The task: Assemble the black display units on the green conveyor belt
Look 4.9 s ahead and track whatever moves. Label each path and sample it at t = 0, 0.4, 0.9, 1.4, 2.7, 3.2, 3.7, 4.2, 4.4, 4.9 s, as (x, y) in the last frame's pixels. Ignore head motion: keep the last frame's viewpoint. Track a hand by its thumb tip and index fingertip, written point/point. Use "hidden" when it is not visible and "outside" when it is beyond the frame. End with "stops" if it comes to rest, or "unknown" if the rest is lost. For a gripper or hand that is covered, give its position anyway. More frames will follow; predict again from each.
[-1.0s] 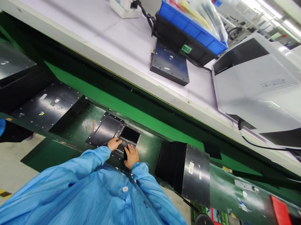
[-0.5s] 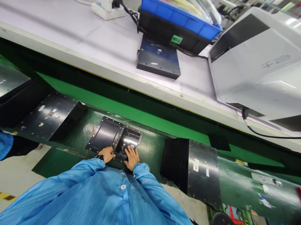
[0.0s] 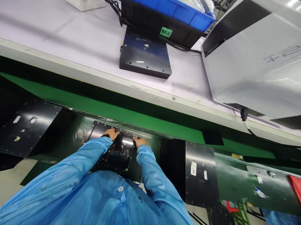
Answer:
black hinged metal fixture: (113, 149) (111, 153) (110, 150) (110, 145) (114, 144) (123, 149) (124, 146) (193, 163) (192, 162) (198, 163)
left hand: (119, 132)/(115, 134) (120, 132)/(115, 133) (117, 137)/(113, 137) (108, 161)/(105, 159) (89, 144)/(89, 146) (111, 154)/(109, 153) (120, 151)/(114, 155) (194, 198)/(196, 196) (192, 197)/(195, 193) (190, 193)/(192, 190)
right hand: (133, 137)/(136, 141) (132, 137)/(136, 141) (133, 142)/(135, 146) (124, 167)/(129, 172) (126, 157)/(129, 155) (131, 151)/(134, 147) (136, 154)/(140, 149) (218, 178)/(221, 176) (207, 173)/(218, 172) (210, 174)/(217, 171)

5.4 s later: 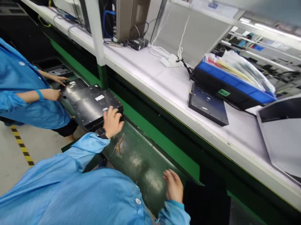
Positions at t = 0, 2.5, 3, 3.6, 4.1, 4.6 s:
black hinged metal fixture: (98, 106) (133, 154) (133, 155) (142, 157) (141, 155) (141, 155)
glossy black display panel: (213, 178) (213, 178) (201, 173) (185, 166) (160, 171) (151, 164)
left hand: (123, 123)/(122, 117) (122, 142)/(120, 140) (117, 145)/(114, 144) (157, 147)/(154, 140) (154, 169)/(155, 165) (146, 163)/(144, 161)

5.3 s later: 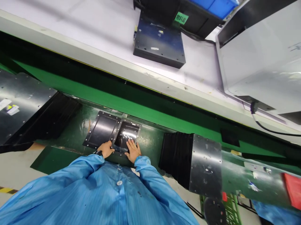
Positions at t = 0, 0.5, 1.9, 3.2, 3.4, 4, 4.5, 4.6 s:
black hinged metal fixture: (114, 135) (116, 138) (115, 138) (113, 136) (115, 135) (125, 140) (128, 142) (134, 144)
left hand: (113, 150)/(111, 147) (124, 122)/(120, 124) (122, 128)/(118, 128) (104, 139)/(101, 137) (94, 133)/(91, 132) (116, 142)/(116, 140) (119, 142)/(117, 143) (123, 145)/(121, 146)
right hand: (126, 154)/(126, 143) (138, 128)/(139, 131) (137, 134)/(139, 136) (131, 153)/(134, 151) (128, 149)/(132, 145) (134, 141)/(135, 140) (136, 142)/(139, 138) (143, 145)/(146, 141)

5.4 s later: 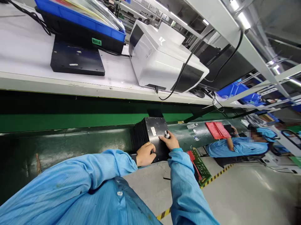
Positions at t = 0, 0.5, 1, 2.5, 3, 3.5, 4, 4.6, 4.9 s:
black hinged metal fixture: outside outside outside (77, 157) (78, 157) (79, 154) (80, 152) (68, 156) (68, 156)
glossy black display panel: (155, 113) (155, 113) (155, 113) (155, 113) (155, 113) (144, 111) (132, 108) (92, 148) (87, 151)
left hand: (153, 155)/(154, 153) (69, 137)/(69, 135) outside (61, 152)/(59, 148) (52, 159)/(48, 159) unknown
right hand: (160, 137)/(167, 131) (142, 136)/(145, 133) outside (89, 139)/(90, 138) (100, 150)/(103, 149) unknown

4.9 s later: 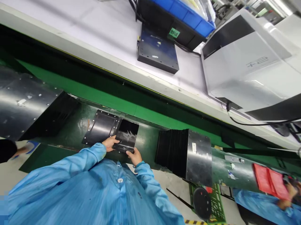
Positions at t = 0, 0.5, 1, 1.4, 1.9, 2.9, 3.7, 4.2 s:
black hinged metal fixture: (111, 132) (111, 132) (111, 132) (111, 132) (110, 132) (117, 136) (111, 134) (111, 133)
glossy black display panel: (126, 136) (124, 135) (125, 130) (123, 136) stops
left hand: (120, 143)/(121, 138) (119, 137)/(119, 138) (121, 125)/(125, 130) (117, 130)/(122, 138) (113, 147)/(111, 143) (122, 121)/(118, 122) (112, 147)/(108, 145) (112, 147)/(109, 145)
right hand: (126, 152)/(129, 147) (125, 152)/(124, 142) (132, 140)/(130, 134) (125, 153)/(124, 144) (123, 151)/(123, 142) (133, 127)/(136, 130) (126, 154)/(129, 157) (125, 154)/(130, 156)

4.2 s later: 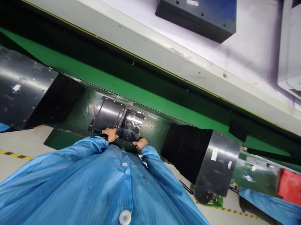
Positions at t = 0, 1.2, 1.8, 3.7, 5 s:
black hinged metal fixture: (118, 122) (118, 123) (131, 133) (243, 183) hidden
black hinged metal fixture: (24, 91) (24, 91) (24, 91) (24, 91) (123, 122)
left hand: (118, 136)/(116, 133) (99, 122)/(95, 120) (121, 132)/(121, 131) (131, 115)/(132, 113) (119, 128)/(117, 123)
right hand: (132, 143)/(136, 146) (132, 136)/(136, 133) (139, 130)/(138, 128) (232, 164)/(242, 163) (116, 134)/(122, 123)

